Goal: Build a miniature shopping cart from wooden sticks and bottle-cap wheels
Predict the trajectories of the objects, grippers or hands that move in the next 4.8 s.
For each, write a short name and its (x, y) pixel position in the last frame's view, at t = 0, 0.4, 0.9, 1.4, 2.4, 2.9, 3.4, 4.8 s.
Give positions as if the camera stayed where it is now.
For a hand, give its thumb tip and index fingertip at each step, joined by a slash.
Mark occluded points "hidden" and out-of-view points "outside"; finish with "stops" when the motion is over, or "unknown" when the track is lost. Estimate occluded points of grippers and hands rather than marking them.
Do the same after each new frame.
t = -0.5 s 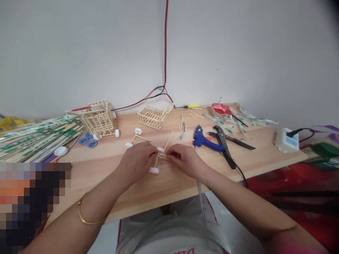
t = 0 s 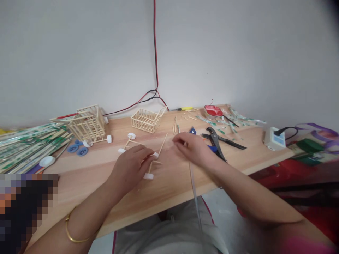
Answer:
short wooden stick: hidden hidden (187, 119) (157, 161) (157, 159) (157, 160) (158, 160) (159, 157)
left hand: (153, 156)/(155, 157) (149, 155)/(151, 156) (145, 152)/(147, 153) (146, 159)/(148, 163) (151, 160)/(153, 161) (152, 159)/(152, 162) (150, 158)/(150, 163) (153, 157)/(154, 160)
right hand: (177, 143)/(173, 144) (194, 114)/(193, 117) (188, 122)/(187, 121) (164, 161)/(162, 164) (163, 162)/(160, 164) (164, 161)/(161, 161) (167, 162)/(164, 163) (164, 159)/(161, 156)

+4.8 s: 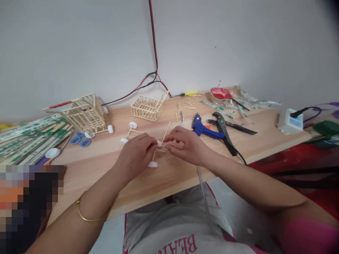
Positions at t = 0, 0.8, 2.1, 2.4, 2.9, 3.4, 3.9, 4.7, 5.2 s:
black cutting pliers: (225, 133) (225, 133) (237, 108) (261, 83) (201, 118) (166, 139) (165, 138) (165, 139) (174, 141)
short wooden stick: (162, 145) (161, 146) (143, 135) (144, 134) (143, 136) (147, 136) (148, 135) (150, 136) (159, 140)
left hand: (155, 145)/(156, 148) (163, 149)/(161, 150) (145, 132)/(144, 133) (146, 132)/(145, 134) (146, 132)/(145, 134) (152, 138)/(153, 137) (151, 140)/(152, 138) (150, 140)/(152, 141) (160, 142)/(161, 147)
right hand: (167, 147)/(163, 144) (160, 155)/(162, 151) (235, 101)/(234, 110) (273, 78)/(228, 95) (198, 132)/(180, 121) (179, 149)/(163, 132) (178, 147)/(165, 133) (174, 149)/(173, 144) (178, 152)/(186, 149)

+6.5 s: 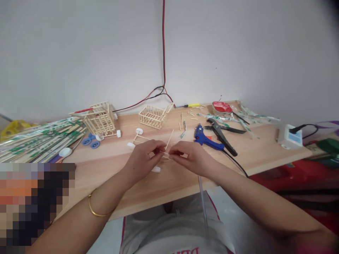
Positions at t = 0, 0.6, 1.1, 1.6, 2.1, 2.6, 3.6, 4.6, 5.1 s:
short wooden stick: (166, 153) (164, 154) (164, 154) (164, 154) (165, 155) (164, 155) (165, 155) (156, 144) (157, 145)
left hand: (162, 152)/(166, 149) (155, 155)/(158, 159) (156, 156)/(161, 157) (157, 155)/(161, 156) (157, 155)/(160, 156) (157, 155)/(160, 157) (158, 155)/(161, 156) (158, 143)/(157, 145) (159, 146)/(155, 146)
right hand: (172, 157)/(169, 157) (172, 156)/(171, 158) (170, 156)/(169, 158) (170, 156)/(168, 157) (174, 156)/(169, 157) (172, 156)/(168, 158) (172, 157)/(169, 158) (215, 136)/(222, 127) (221, 142)/(227, 136)

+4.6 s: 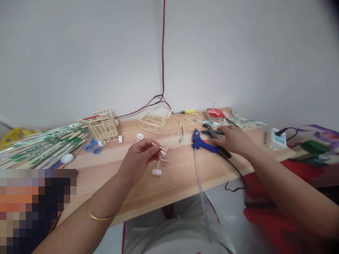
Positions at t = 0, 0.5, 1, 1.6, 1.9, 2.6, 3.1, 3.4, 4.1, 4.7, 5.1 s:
black cutting pliers: (216, 138) (217, 138) (226, 119) (173, 147) (170, 149) (170, 149) (172, 151) (176, 154) (196, 141) (215, 132) (216, 136)
short wooden stick: (159, 147) (159, 148) (155, 144) (154, 142) (150, 145) (154, 145) (157, 144) (164, 152) (163, 152) (163, 149) (166, 153)
left hand: (160, 146)/(159, 148) (162, 149)/(157, 149) (157, 146)/(152, 145) (153, 144)/(149, 144) (154, 146)/(151, 142) (155, 146)/(151, 144) (159, 145)/(155, 147) (165, 150)/(160, 153) (165, 149)/(162, 153) (159, 149)/(161, 150) (163, 155)/(166, 153)
right hand: (211, 139)/(217, 131) (216, 145)/(222, 140) (225, 132)/(228, 131) (179, 158)/(175, 146) (175, 160)/(172, 149) (175, 162)/(173, 155) (173, 164)/(179, 159) (178, 165)/(184, 164) (193, 154)/(197, 151) (210, 135)/(215, 128) (170, 155)/(168, 156)

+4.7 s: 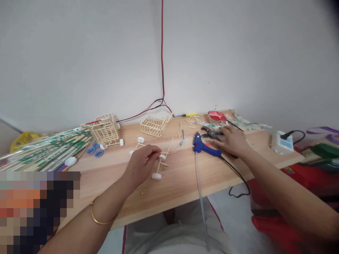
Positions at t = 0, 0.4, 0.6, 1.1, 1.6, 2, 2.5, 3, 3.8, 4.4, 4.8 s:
short wooden stick: (163, 153) (166, 157) (165, 157) (164, 162) (164, 162) (163, 162) (164, 162) (164, 162) (166, 159) (166, 158) (167, 155)
left hand: (158, 153)/(161, 154) (162, 158)/(165, 157) (162, 159)/(165, 156) (157, 162)/(161, 164) (157, 163)/(160, 164) (158, 162)/(160, 163) (158, 162)/(160, 162) (158, 160)/(160, 162) (164, 176)/(158, 172) (163, 172)/(158, 174) (163, 172)/(157, 175)
right hand: (211, 139)/(217, 131) (170, 159)/(168, 160) (169, 160)/(169, 162) (170, 162)/(170, 165) (171, 162)/(169, 165) (170, 163)/(168, 166) (170, 160)/(167, 164) (171, 163)/(170, 166) (172, 160)/(171, 162) (172, 159)/(170, 159) (171, 156)/(169, 155)

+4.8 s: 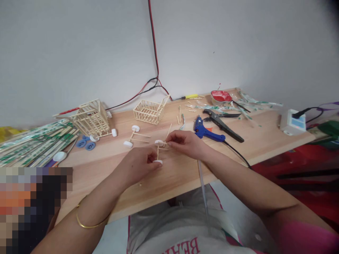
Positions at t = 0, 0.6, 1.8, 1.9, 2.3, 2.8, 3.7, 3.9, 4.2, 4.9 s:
short wooden stick: (164, 144) (161, 153) (161, 154) (161, 154) (160, 153) (161, 153) (161, 153) (161, 153) stops
left hand: (160, 163)/(155, 166) (160, 162)/(153, 166) (160, 162)/(161, 160) (160, 162)/(161, 157) (159, 162)/(155, 153) (160, 164)/(156, 152) (161, 162)/(159, 154) (160, 162)/(154, 164) (162, 162)/(156, 163) (160, 160)/(155, 155)
right hand: (168, 145)/(167, 144) (170, 154)/(166, 156) (168, 155)/(166, 156) (168, 155)/(166, 156) (167, 155)/(166, 156) (167, 156)/(165, 153) (166, 156)/(165, 152) (168, 152)/(165, 149) (170, 147)/(167, 148) (189, 136)/(184, 131)

